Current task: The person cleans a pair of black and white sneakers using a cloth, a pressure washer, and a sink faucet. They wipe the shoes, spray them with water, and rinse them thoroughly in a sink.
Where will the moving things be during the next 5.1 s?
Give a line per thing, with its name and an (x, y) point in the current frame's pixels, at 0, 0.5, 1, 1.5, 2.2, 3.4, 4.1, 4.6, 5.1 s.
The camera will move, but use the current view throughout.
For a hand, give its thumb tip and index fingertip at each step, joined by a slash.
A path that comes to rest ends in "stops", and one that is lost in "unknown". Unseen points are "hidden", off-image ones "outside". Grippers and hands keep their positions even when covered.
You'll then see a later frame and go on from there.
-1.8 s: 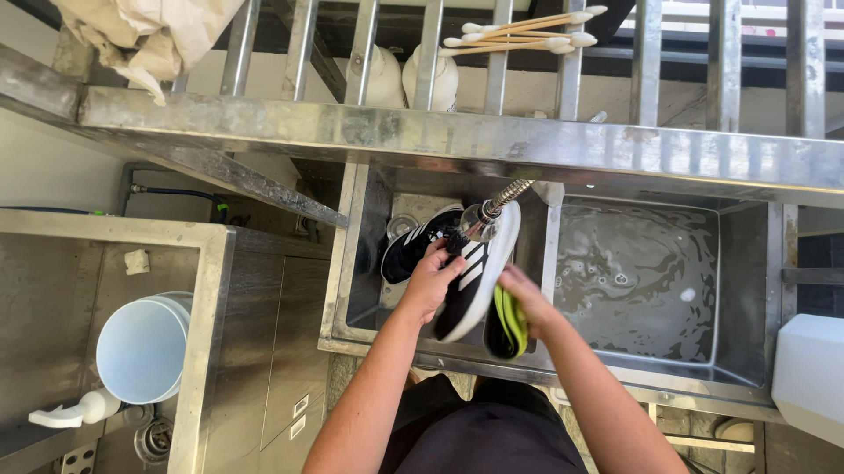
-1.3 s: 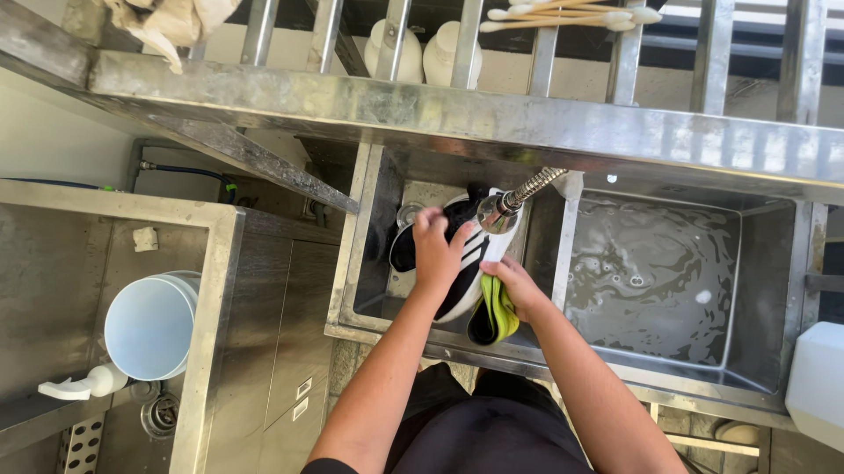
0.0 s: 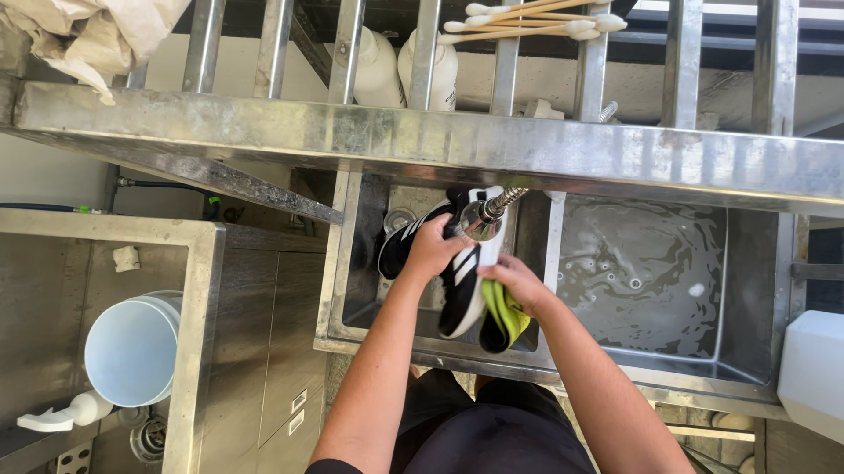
black and white sneaker: (470, 267) (459, 275) (474, 259) (464, 268) (471, 265) (507, 251) (496, 246) (528, 251) (564, 249)
black and white sneaker: (406, 242) (406, 242) (406, 242) (406, 242) (406, 242) (406, 242) (387, 237) (378, 246) (471, 254)
pair of lime green and black insoles: (502, 316) (500, 334) (488, 311) (506, 291) (496, 312) (517, 303) (507, 296) (521, 308) (544, 310)
left hand: (474, 242)/(468, 225) (461, 218)/(452, 238) (468, 232)/(456, 242) (462, 269)/(464, 261) (465, 242)/(444, 256) (436, 230)/(440, 227) (415, 258)/(424, 220) (411, 244)/(410, 236) (459, 223)/(463, 214)
right hand: (482, 270)/(475, 260) (467, 296)/(477, 255) (464, 283)/(498, 241) (507, 241)/(514, 237) (479, 263)/(475, 257) (522, 250)/(497, 256) (508, 249)/(529, 235) (527, 256)/(581, 241) (561, 264)/(603, 253)

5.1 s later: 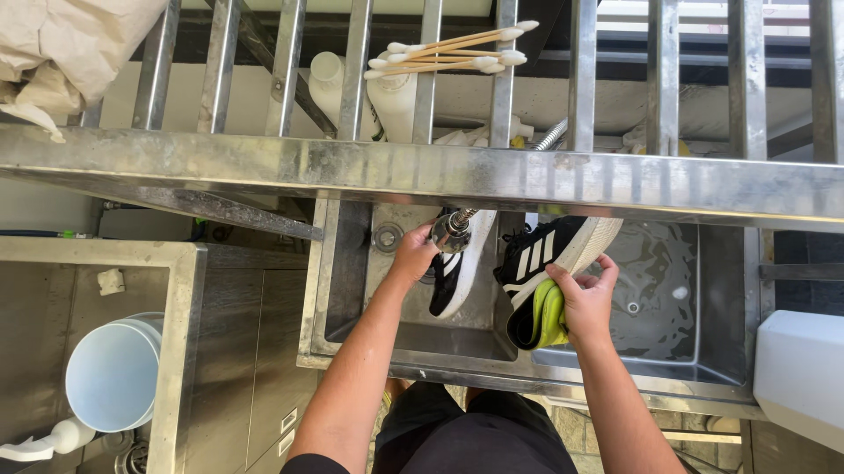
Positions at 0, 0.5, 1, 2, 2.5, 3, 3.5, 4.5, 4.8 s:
black and white sneaker: (554, 254) (558, 252) (567, 250) (570, 244) (565, 246) (566, 248) (569, 247) (535, 203) (520, 224)
black and white sneaker: (458, 266) (453, 292) (450, 273) (442, 255) (425, 261) (469, 261) (449, 268) outside outside
pair of lime green and black insoles: (539, 316) (542, 316) (547, 314) (546, 313) (542, 316) (537, 319) (539, 320) (541, 268) (528, 285)
left hand: (449, 236)/(452, 227) (444, 266)/(445, 260) (430, 225)/(432, 234) (400, 244)/(407, 251) (417, 270)/(402, 262) (435, 232)/(440, 228) (418, 223)/(424, 223) (302, 367)/(305, 330) (268, 369)/(286, 326)
right hand: (552, 269)/(591, 255) (555, 268)/(599, 254) (564, 269)/(606, 253) (562, 267)/(606, 250) (555, 270)/(602, 250) (556, 275)/(601, 256) (556, 275)/(600, 257) (550, 214)/(524, 194) (534, 236)/(510, 205)

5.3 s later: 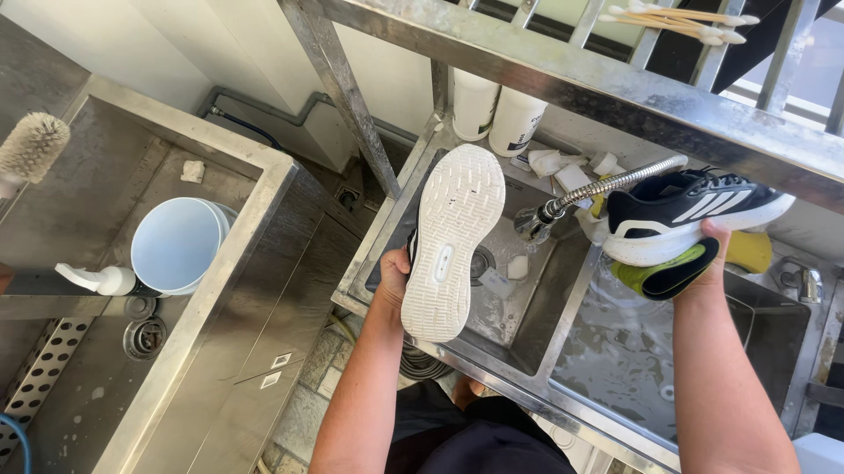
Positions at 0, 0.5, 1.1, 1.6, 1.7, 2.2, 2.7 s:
black and white sneaker: (688, 213) (703, 299) (641, 383) (623, 362) (626, 366) (646, 421) outside
black and white sneaker: (448, 245) (478, 239) (568, 285) (620, 434) (622, 430) (575, 442) outside
pair of lime green and black insoles: (666, 271) (669, 378) (605, 452) (534, 437) (530, 434) (527, 464) outside
left hand: (403, 264)/(440, 237) (454, 281)/(456, 267) (530, 322)/(531, 313) (559, 411)/(566, 381) (573, 405)/(571, 367) (562, 380)/(582, 382) outside
right hand: (705, 220)/(686, 191) (702, 326)/(694, 292) (627, 407)/(635, 373) (602, 371)/(610, 363) (603, 372)/(609, 366) (616, 428)/(611, 417) outside

